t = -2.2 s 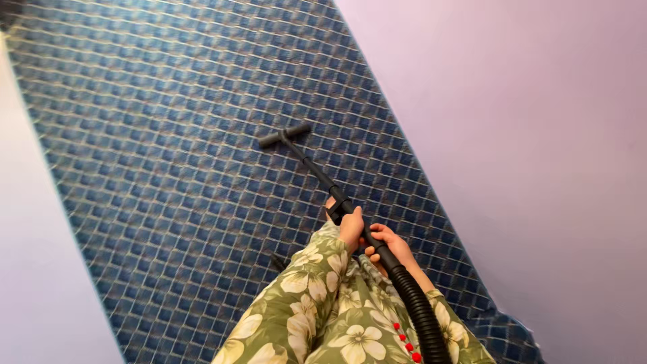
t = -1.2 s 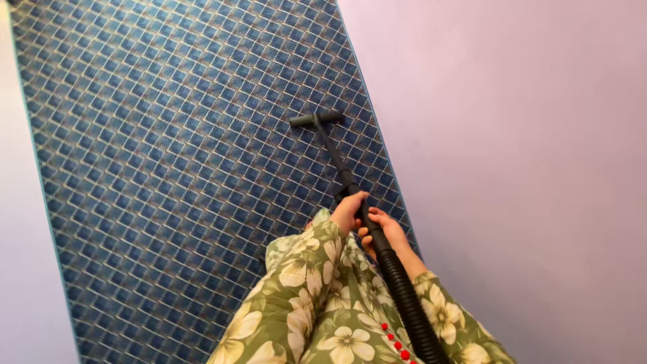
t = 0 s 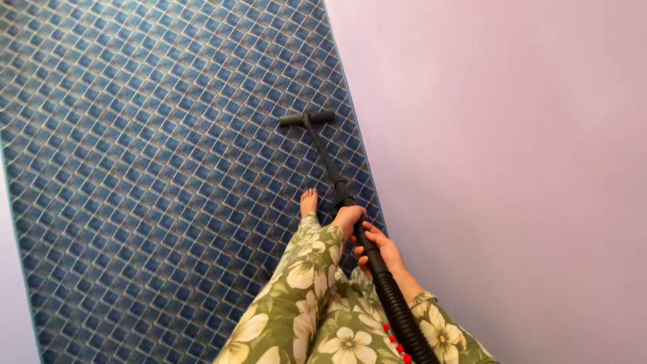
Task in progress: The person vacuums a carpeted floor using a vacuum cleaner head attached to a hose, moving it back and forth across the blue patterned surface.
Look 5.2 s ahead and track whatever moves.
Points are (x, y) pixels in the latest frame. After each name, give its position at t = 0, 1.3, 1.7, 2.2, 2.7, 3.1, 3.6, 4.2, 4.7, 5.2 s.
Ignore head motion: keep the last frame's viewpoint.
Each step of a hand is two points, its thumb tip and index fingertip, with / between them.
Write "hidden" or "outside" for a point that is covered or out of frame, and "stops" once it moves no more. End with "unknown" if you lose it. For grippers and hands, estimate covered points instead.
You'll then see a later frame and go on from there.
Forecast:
black vacuum wand with floor head and hose: (345, 198) (304, 246) (333, 206) (335, 193) (329, 196) (324, 216) (302, 229) (269, 180) (257, 208) (268, 257)
left hand: (365, 210)/(363, 214) (322, 238)/(311, 222) (351, 211)/(349, 214) (341, 198)/(344, 206) (346, 200)/(343, 206) (342, 219)/(341, 223) (321, 227)/(321, 232) (292, 178)/(293, 185) (274, 195)/(278, 204) (278, 239)/(288, 244)
right hand: (369, 232)/(365, 224) (333, 267)/(329, 261) (351, 235)/(350, 228) (348, 215)/(344, 210) (344, 221)/(344, 215) (342, 243)/(342, 235) (324, 255)/(321, 247) (288, 197)/(283, 190) (282, 236)/(271, 224) (288, 278)/(284, 271)

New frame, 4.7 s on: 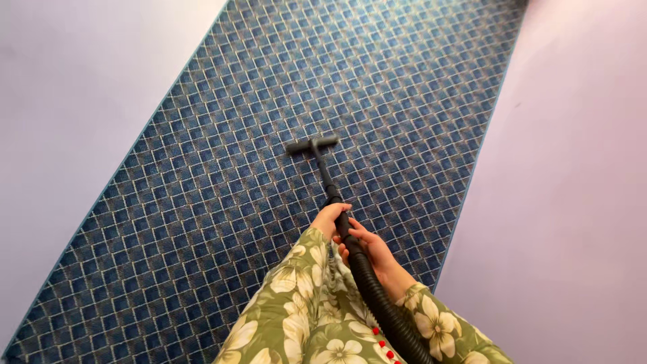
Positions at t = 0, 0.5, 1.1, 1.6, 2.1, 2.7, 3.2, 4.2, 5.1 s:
black vacuum wand with floor head and hose: (336, 200) (320, 244) (308, 208) (304, 184) (288, 229) (289, 229) (273, 191) (248, 239) (241, 179)
left hand: (349, 203)/(347, 212) (333, 238)/(338, 247) (321, 207)/(324, 219) (314, 185)/(319, 198) (298, 225)/(302, 239) (302, 225)/(305, 240) (284, 192)/(286, 205) (259, 239)/(264, 252) (256, 179)/(258, 194)
right hand: (352, 229)/(345, 216) (331, 270)/(330, 263) (325, 234)/(318, 227) (321, 208)/(315, 202) (305, 255)/(298, 248) (308, 254)/(301, 248) (288, 215)/(283, 209) (262, 265)/(256, 258) (254, 203)/(251, 196)

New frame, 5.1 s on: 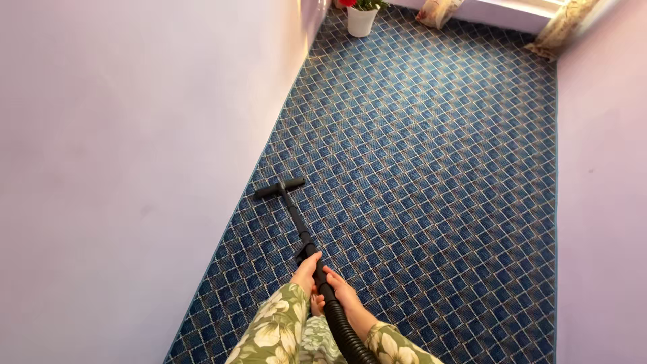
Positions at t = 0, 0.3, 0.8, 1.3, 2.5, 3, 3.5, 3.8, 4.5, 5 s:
black vacuum wand with floor head and hose: (310, 250) (330, 255) (373, 279) (383, 278) (388, 238) (419, 281) (432, 264) (441, 245) (441, 261) (456, 279)
left hand: (322, 247)/(324, 261) (341, 254)/(344, 268) (383, 278)/(383, 291) (393, 278)/(392, 290) (398, 240)/(398, 254) (422, 284)/(418, 300) (435, 266)/(425, 280) (444, 251)/(441, 265) (448, 266)/(444, 277) (463, 284)/(458, 294)
right hand: (331, 275)/(324, 267) (354, 281)/(346, 274) (393, 311)/(387, 301) (403, 311)/(395, 301) (411, 265)/(404, 257) (431, 309)/(423, 299) (448, 296)/(441, 288) (458, 273)/(451, 267) (466, 293)/(456, 283) (474, 310)/(467, 301)

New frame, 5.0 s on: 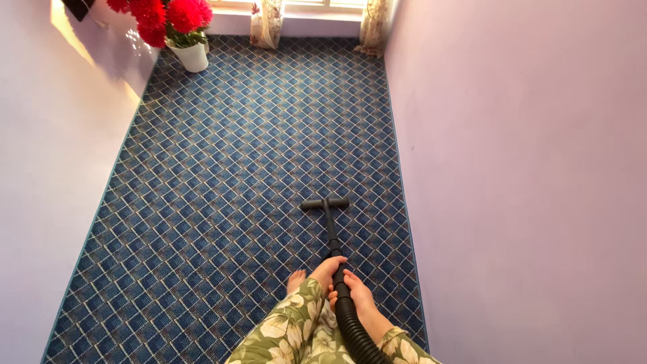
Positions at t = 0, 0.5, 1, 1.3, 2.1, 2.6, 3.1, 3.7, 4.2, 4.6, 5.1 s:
black vacuum wand with floor head and hose: (336, 254) (342, 239) (342, 232) (340, 240) (344, 248) (343, 235) (349, 238) (366, 245) (367, 235) (369, 220) (349, 231)
left hand: (347, 255)/(346, 267) (351, 247)/(350, 259) (352, 238)/(351, 250) (351, 244)/(352, 256) (353, 254)/(352, 264) (354, 241)/(353, 251) (358, 245)/(358, 255) (375, 252)/(374, 265) (374, 241)/(374, 254) (377, 227)/(377, 239) (359, 235)/(359, 248)
right hand: (348, 276)/(343, 270) (358, 265)/(352, 259) (358, 257)/(353, 250) (358, 265)/(353, 257) (360, 270)/(355, 264) (357, 255)/(353, 249) (363, 258)/(359, 254) (375, 265)/(373, 261) (375, 257)/(373, 252) (377, 239)/(375, 236) (359, 251)/(356, 248)

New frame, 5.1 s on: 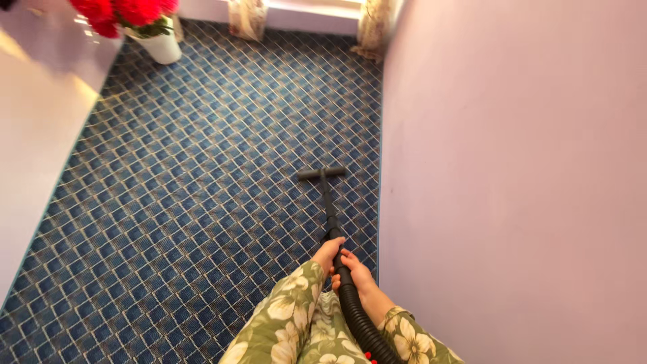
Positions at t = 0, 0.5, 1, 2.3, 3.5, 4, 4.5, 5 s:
black vacuum wand with floor head and hose: (335, 234) (318, 250) (314, 237) (323, 238) (330, 166) (332, 197) (338, 227) (342, 205)
left hand: (345, 236)/(345, 250) (325, 252)/(311, 263) (324, 239)/(327, 250) (333, 240)/(334, 251) (338, 175)/(339, 186) (342, 206)/(342, 217) (349, 232)/(348, 245) (351, 213)/(351, 224)
right hand: (345, 256)/(342, 252) (330, 274)/(326, 268) (328, 259)/(324, 254) (336, 260)/(332, 254) (343, 176)/(339, 174) (346, 213)/(342, 210) (347, 249)/(345, 245) (352, 225)/(349, 220)

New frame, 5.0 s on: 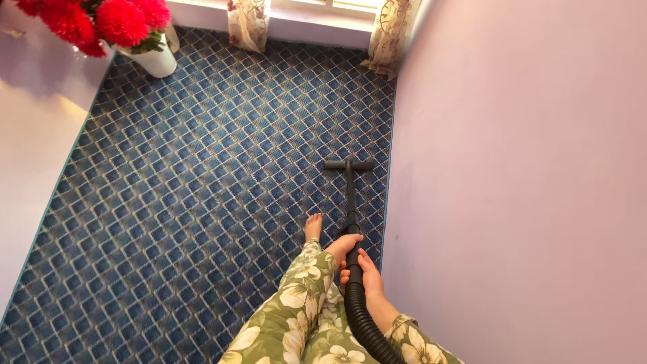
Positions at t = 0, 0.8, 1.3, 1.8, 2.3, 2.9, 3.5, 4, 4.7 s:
black vacuum wand with floor head and hose: (353, 230) (356, 147) (313, 190) (291, 189) (278, 161) (280, 144) (247, 180) (227, 174) (192, 154)
left hand: (362, 235)/(361, 247) (364, 154)/(364, 166) (323, 190)/(327, 201) (295, 192)/(299, 203) (292, 161)/(300, 170) (293, 143)/(299, 153) (259, 177)/(268, 184) (238, 175)/(249, 182) (207, 157)/(216, 166)
right hand: (362, 256)/(359, 249) (362, 164)/(361, 161) (327, 208)/(324, 203) (305, 205)/(303, 201) (294, 174)/(291, 170) (299, 150)/(294, 148) (267, 188)/(262, 186) (243, 177)/(238, 178) (208, 156)/(205, 157)

